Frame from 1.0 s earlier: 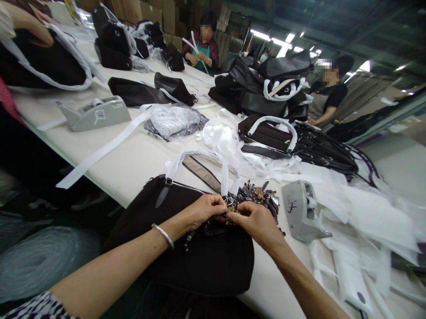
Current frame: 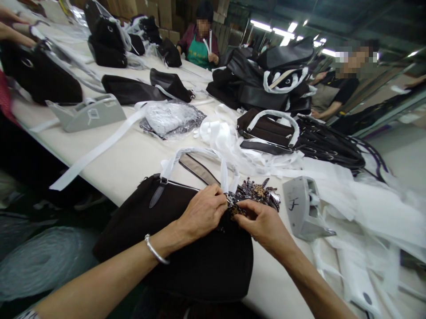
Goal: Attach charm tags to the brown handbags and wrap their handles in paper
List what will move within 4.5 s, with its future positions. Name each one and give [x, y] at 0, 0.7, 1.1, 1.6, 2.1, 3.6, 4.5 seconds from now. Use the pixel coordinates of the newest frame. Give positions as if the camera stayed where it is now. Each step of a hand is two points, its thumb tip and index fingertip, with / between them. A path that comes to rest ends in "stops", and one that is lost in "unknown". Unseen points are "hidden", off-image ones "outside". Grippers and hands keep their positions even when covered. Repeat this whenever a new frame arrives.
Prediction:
gold charm tag with cord: [232, 209] [233, 208] [238, 207] [226, 216] [226, 214] [214, 211] [218, 210]
left hand: [227, 204]/[226, 211] [226, 205]/[225, 208] [226, 201]/[224, 206] [224, 205]/[230, 213] [225, 202]/[228, 208] [224, 195]/[221, 200] [224, 196]/[225, 202]
right hand: [238, 216]/[233, 209] [236, 212]/[232, 207] [240, 196]/[234, 207] [231, 207]/[232, 207] [232, 204]/[232, 206] [225, 187]/[222, 188] [229, 193]/[228, 194]

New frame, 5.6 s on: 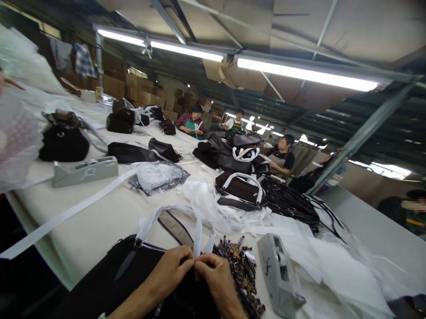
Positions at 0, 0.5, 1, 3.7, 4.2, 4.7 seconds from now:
dark brown handbag: [140, 284] [123, 316] outside hidden hidden [158, 236]
gold charm tag with cord: [195, 270] [193, 264] [178, 264] stops
left hand: [193, 260]/[191, 268] [188, 281]/[188, 268] [180, 280]/[177, 271] unknown
right hand: [194, 262]/[193, 264] [201, 298]/[193, 279] [264, 288]/[257, 288] [233, 124]/[231, 125] [253, 124]/[250, 124] [243, 165]/[242, 164]

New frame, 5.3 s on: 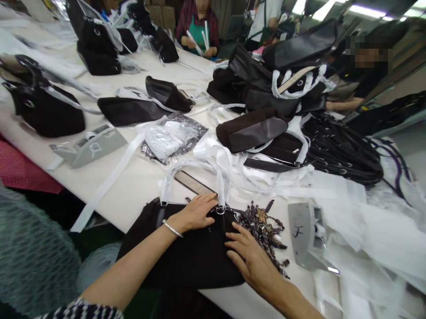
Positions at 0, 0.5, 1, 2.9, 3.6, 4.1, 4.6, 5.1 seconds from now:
dark brown handbag: [186, 246] [186, 266] [175, 303] outside stops
gold charm tag with cord: hidden hidden [212, 289] [201, 266] [202, 266] [203, 264] [199, 270] hidden
white wrapping paper sheet: hidden hidden hidden hidden outside outside outside [174, 317]
left hand: [212, 218]/[217, 203] [210, 247]/[216, 236] [227, 295]/[223, 297] [217, 279]/[210, 279] [208, 287]/[203, 255] [206, 289]/[199, 255] [195, 274]/[189, 270] [207, 293]/[211, 278]
right hand: [231, 253]/[224, 246] [232, 303]/[227, 297] outside unknown

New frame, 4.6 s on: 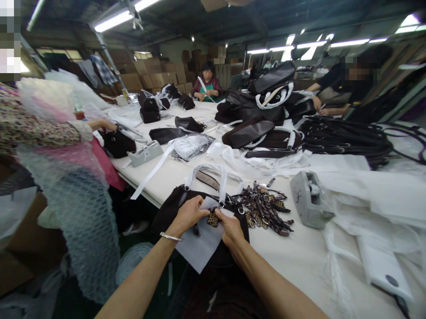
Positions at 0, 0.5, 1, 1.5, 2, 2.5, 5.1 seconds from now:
white wrapping paper sheet: [202, 239] [193, 235] [205, 244] [208, 237] [206, 238] [204, 236] [197, 242]
left hand: [207, 211]/[202, 208] [216, 224]/[219, 219] [212, 220]/[214, 221] [214, 212]/[215, 214] [215, 210]/[215, 212] [214, 209]/[212, 213] [218, 218]/[217, 219]
right hand: [215, 210]/[218, 209] [220, 210]/[219, 212] [216, 210]/[219, 211] [216, 211]/[218, 211] [216, 213]/[217, 212] [215, 213]/[217, 212] [320, 191]/[319, 191]

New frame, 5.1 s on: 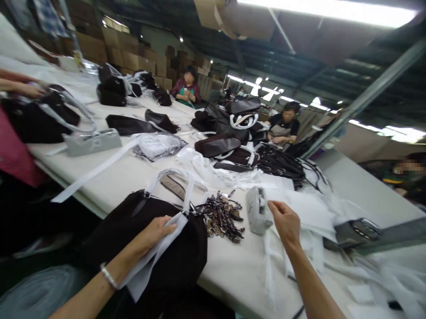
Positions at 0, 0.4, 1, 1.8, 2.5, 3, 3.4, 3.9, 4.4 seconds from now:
white wrapping paper sheet: [153, 255] [160, 250] [156, 254] [161, 258] [160, 250] [159, 251] [158, 254] [161, 255] [159, 259]
left hand: [182, 226]/[180, 228] [184, 224]/[182, 224] [183, 225]/[181, 224] [178, 225]/[180, 212] [175, 223]/[174, 207] [175, 225]/[175, 207] [177, 225]/[174, 207] [170, 223]/[170, 221] [161, 248]/[161, 245]
right hand: [268, 204]/[267, 203] [268, 211]/[267, 217] [268, 231]/[268, 236] [179, 217]/[181, 217] [182, 219]/[187, 225] [184, 222]/[178, 211] [184, 219]/[180, 213] [177, 228]/[175, 231] [174, 232]/[164, 239]

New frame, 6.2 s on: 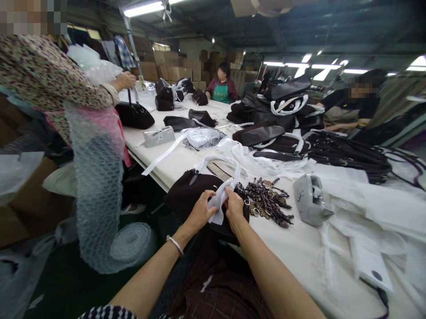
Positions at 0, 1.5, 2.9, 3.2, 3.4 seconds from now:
white wrapping paper sheet: [218, 204] [212, 211] stops
left hand: [215, 207]/[216, 196] [212, 217]/[212, 213] stops

